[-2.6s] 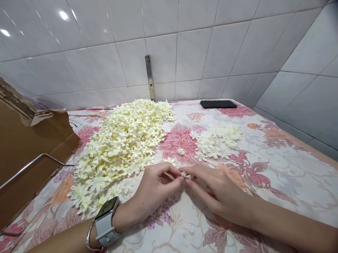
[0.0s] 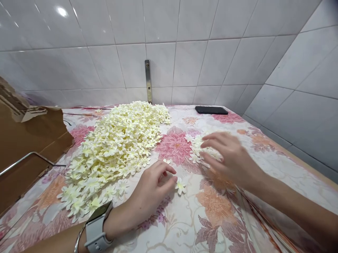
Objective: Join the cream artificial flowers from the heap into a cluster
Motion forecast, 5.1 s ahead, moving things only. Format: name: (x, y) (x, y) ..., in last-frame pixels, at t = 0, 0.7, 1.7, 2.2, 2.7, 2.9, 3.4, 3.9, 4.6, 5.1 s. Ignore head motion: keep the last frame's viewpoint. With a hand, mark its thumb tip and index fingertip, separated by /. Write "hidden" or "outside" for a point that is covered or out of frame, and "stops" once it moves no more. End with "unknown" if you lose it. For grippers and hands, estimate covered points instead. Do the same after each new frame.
cream artificial flower: (181, 187) (188, 180) (188, 173) (189, 179) (188, 175) (189, 170) (185, 175) (189, 178) (185, 172) (190, 176)
left hand: (176, 178)/(177, 180) (190, 189)/(190, 181) (175, 167)/(175, 171) (197, 142)/(192, 125) (195, 181)/(190, 175) (188, 176)/(185, 177) (186, 172)/(180, 175) (188, 175)/(190, 181) (186, 174)/(186, 173) (189, 180)/(189, 184)
right hand: (203, 150)/(202, 154) (184, 180)/(196, 195) (186, 174)/(190, 177) (185, 177)/(182, 179) (185, 179)/(189, 180) (187, 174)/(188, 168) (186, 175)/(187, 180) (190, 172)/(195, 185) (186, 176)/(186, 186) (184, 179)/(192, 186)

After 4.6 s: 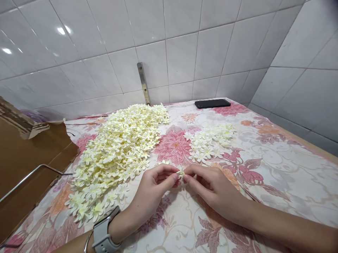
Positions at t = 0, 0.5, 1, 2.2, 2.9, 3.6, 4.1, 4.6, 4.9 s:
cream artificial flower: (181, 174) (185, 177) (182, 173) (183, 174) (180, 175) (169, 167) (173, 167) (183, 174) (182, 174)
left hand: (181, 176)/(182, 174) (184, 181)/(185, 186) (182, 175)/(179, 173) (179, 171)/(179, 173) (180, 173)/(178, 177) (171, 165)/(168, 171) (174, 168)/(172, 170) (185, 179)/(181, 177) (186, 181)/(183, 180)
right hand: (183, 177)/(184, 188) (179, 182)/(189, 188) (182, 176)/(184, 183) (185, 172)/(188, 177) (183, 176)/(187, 183) (186, 173)/(190, 179) (204, 144)/(216, 151) (184, 174)/(192, 191) (182, 176)/(195, 194)

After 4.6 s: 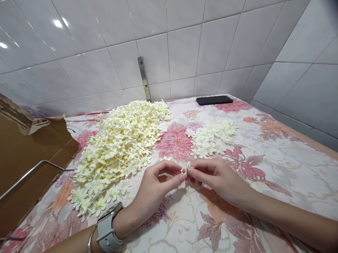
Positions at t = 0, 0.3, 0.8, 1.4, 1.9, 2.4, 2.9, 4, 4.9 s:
cream artificial flower: (186, 170) (185, 170) (189, 175) (184, 170) (189, 172) (189, 175) (185, 167) (190, 181) (183, 174)
left hand: (187, 175)/(184, 173) (189, 176)/(185, 175) (185, 170)/(188, 184) (188, 174)/(187, 177) (190, 178)/(186, 176) (190, 177)/(192, 184) (184, 169)/(187, 177) (191, 177)/(191, 184) (183, 171)/(189, 177)
right hand: (187, 170)/(195, 186) (185, 172)/(198, 189) (192, 180)/(203, 193) (192, 160)/(199, 161) (188, 172)/(186, 176) (186, 182)/(199, 181) (186, 168)/(199, 183) (183, 178)/(200, 193) (186, 171)/(187, 186)

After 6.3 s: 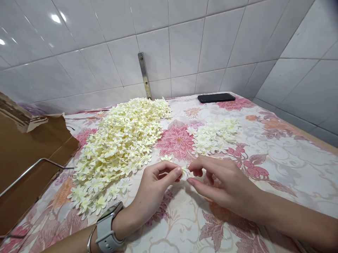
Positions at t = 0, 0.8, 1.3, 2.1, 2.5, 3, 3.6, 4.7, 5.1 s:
cream artificial flower: (185, 173) (190, 174) (188, 184) (177, 166) (185, 176) (188, 170) (184, 171) (187, 175) (187, 173)
left hand: (184, 169)/(186, 177) (185, 170)/(186, 179) (186, 172)/(184, 178) (182, 164)/(180, 166) (190, 181)/(189, 180) (192, 179)/(190, 177) (183, 168)/(185, 173) (186, 170)/(186, 188) (194, 178)/(188, 183)
right hand: (192, 178)/(190, 177) (197, 173)/(199, 184) (192, 178)/(197, 191) (208, 135)/(220, 145) (186, 178)/(185, 191) (190, 171)/(194, 183) (188, 170)/(186, 180) (186, 180)/(196, 190) (189, 174)/(198, 181)

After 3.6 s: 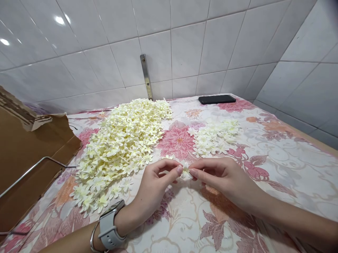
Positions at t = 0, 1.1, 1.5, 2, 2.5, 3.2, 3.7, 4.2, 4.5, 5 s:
cream artificial flower with yellow centre: (167, 157) (167, 157) (167, 157) (167, 157) (175, 163) (187, 172) (188, 178) (189, 179) stops
left hand: (185, 167)/(186, 172) (188, 170)/(188, 187) (195, 177)/(189, 182) (191, 175)/(188, 184) (171, 162)/(177, 161) (187, 177)/(188, 173) (194, 177)/(195, 182) (193, 177)/(195, 184) (194, 178)/(192, 185) (196, 181)/(191, 186)
right hand: (190, 170)/(187, 180) (188, 179)/(197, 189) (191, 173)/(199, 180) (213, 132)/(226, 142) (204, 141)/(214, 137) (185, 176)/(192, 185) (199, 179)/(189, 173) (194, 185)/(183, 177) (191, 189)/(183, 182) (187, 188)/(183, 183)

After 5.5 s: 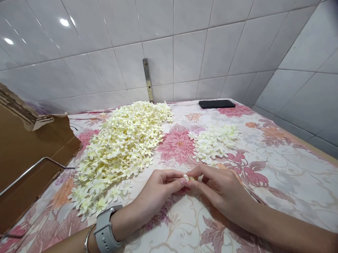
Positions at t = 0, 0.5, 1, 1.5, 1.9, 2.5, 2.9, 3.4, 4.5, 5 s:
cream artificial flower with yellow centre: (187, 179) (190, 174) (190, 181) (193, 182) (191, 179) (192, 193) (191, 184) (191, 186) (192, 181) (186, 187)
left hand: (196, 182)/(196, 185) (190, 175)/(188, 176) (194, 185)/(193, 182) (192, 184)/(203, 188) (194, 178)/(201, 184) (196, 184)/(200, 191) (190, 186)/(197, 188) (194, 191)/(194, 197) (190, 182)/(198, 186) (192, 187)/(184, 188)
right hand: (191, 181)/(189, 186) (189, 180)/(197, 189) (192, 185)/(186, 185) (191, 183)/(196, 190) (194, 183)/(189, 181) (195, 188)/(196, 204) (195, 184)/(190, 187) (200, 181)/(201, 193) (197, 179)/(200, 189) (192, 182)/(191, 193)

